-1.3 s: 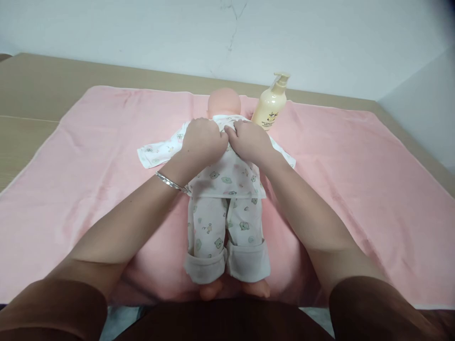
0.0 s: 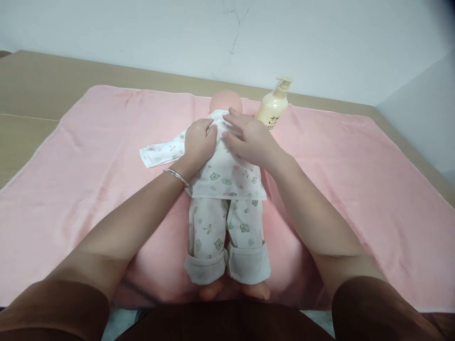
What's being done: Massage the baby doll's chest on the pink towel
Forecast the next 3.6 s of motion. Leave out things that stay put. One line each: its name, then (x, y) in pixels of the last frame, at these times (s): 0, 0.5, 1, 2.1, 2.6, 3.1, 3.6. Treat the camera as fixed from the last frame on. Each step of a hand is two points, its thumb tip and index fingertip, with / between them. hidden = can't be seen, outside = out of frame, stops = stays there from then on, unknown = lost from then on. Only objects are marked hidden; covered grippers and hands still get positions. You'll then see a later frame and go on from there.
right hand: (225, 133)/(218, 124) (225, 135)/(215, 120) (225, 137)/(214, 130) (225, 137)/(216, 124) (223, 137)/(215, 125) (325, 80)/(331, 42) (265, 107)/(270, 74)

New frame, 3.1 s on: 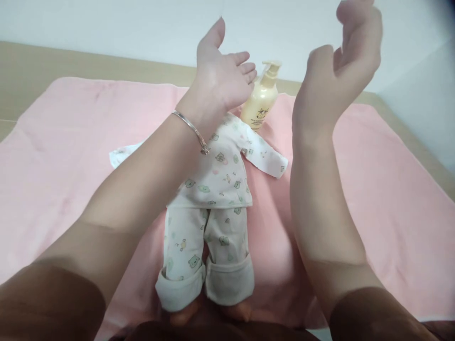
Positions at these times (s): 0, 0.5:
left hand: (225, 19)/(245, 55) (225, 29)/(251, 59)
right hand: (318, 65)/(325, 12) (250, 100)/(256, 60)

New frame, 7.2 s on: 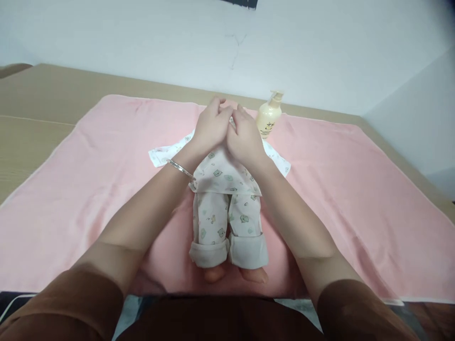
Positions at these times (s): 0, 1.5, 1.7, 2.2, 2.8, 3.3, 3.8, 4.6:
left hand: (226, 110)/(228, 103) (213, 127)/(218, 129) (212, 127)/(216, 130) (213, 128)/(217, 132) (221, 126)/(224, 134) (223, 130)/(222, 130) (223, 130)/(221, 127) unknown
right hand: (228, 121)/(220, 116) (224, 135)/(230, 125) (216, 144)/(219, 127) (225, 135)/(227, 124) (230, 128)/(229, 127) (232, 129)/(231, 132) (232, 129)/(231, 131) (227, 129)/(233, 136)

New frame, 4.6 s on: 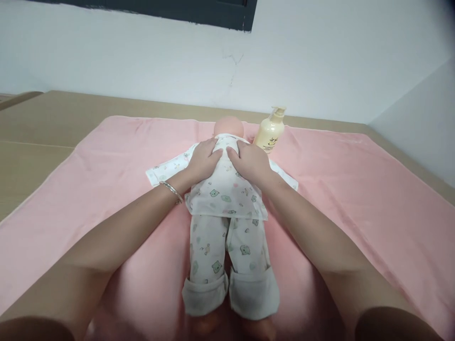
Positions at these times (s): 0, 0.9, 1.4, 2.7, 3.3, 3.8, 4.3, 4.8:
right hand: (229, 148)/(235, 153) (229, 150)/(233, 154) (230, 155)/(233, 162) (226, 156)/(229, 148) (226, 151)/(225, 147) (229, 152)/(227, 144) (229, 154)/(229, 149) (229, 151)/(228, 151)

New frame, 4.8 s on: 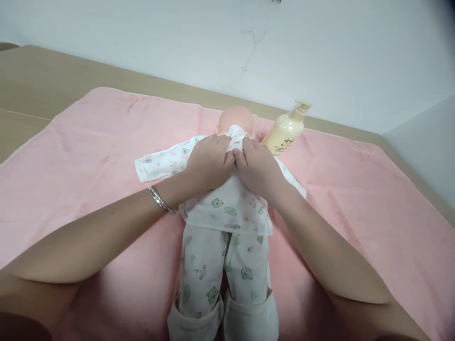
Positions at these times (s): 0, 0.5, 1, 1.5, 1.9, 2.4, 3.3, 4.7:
left hand: (228, 151)/(229, 154) (227, 153)/(228, 156) (227, 147)/(228, 155) (226, 148)/(231, 150) (226, 145)/(224, 153) (225, 147)/(228, 143) (223, 147)/(227, 137) (225, 147)/(228, 142)
right hand: (238, 148)/(235, 147) (236, 150)/(231, 150) (237, 155)/(235, 157) (236, 152)/(232, 146) (235, 157)/(231, 158) (239, 147)/(238, 151) (237, 147)/(233, 138) (239, 148)/(234, 134)

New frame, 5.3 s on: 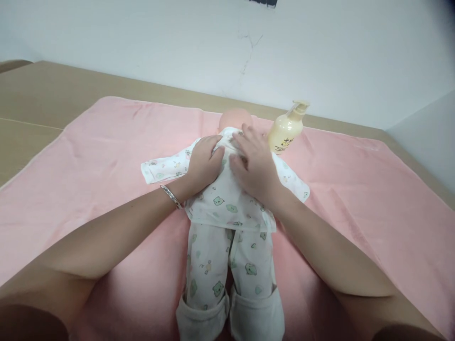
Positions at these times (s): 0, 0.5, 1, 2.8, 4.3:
left hand: (221, 147)/(228, 146) (221, 148)/(228, 144) (221, 148)/(228, 144) (278, 73)/(291, 95) unknown
right hand: (235, 154)/(227, 140) (234, 155)/(229, 143) (239, 150)/(234, 136) (281, 113)/(268, 102) (276, 116)/(279, 118)

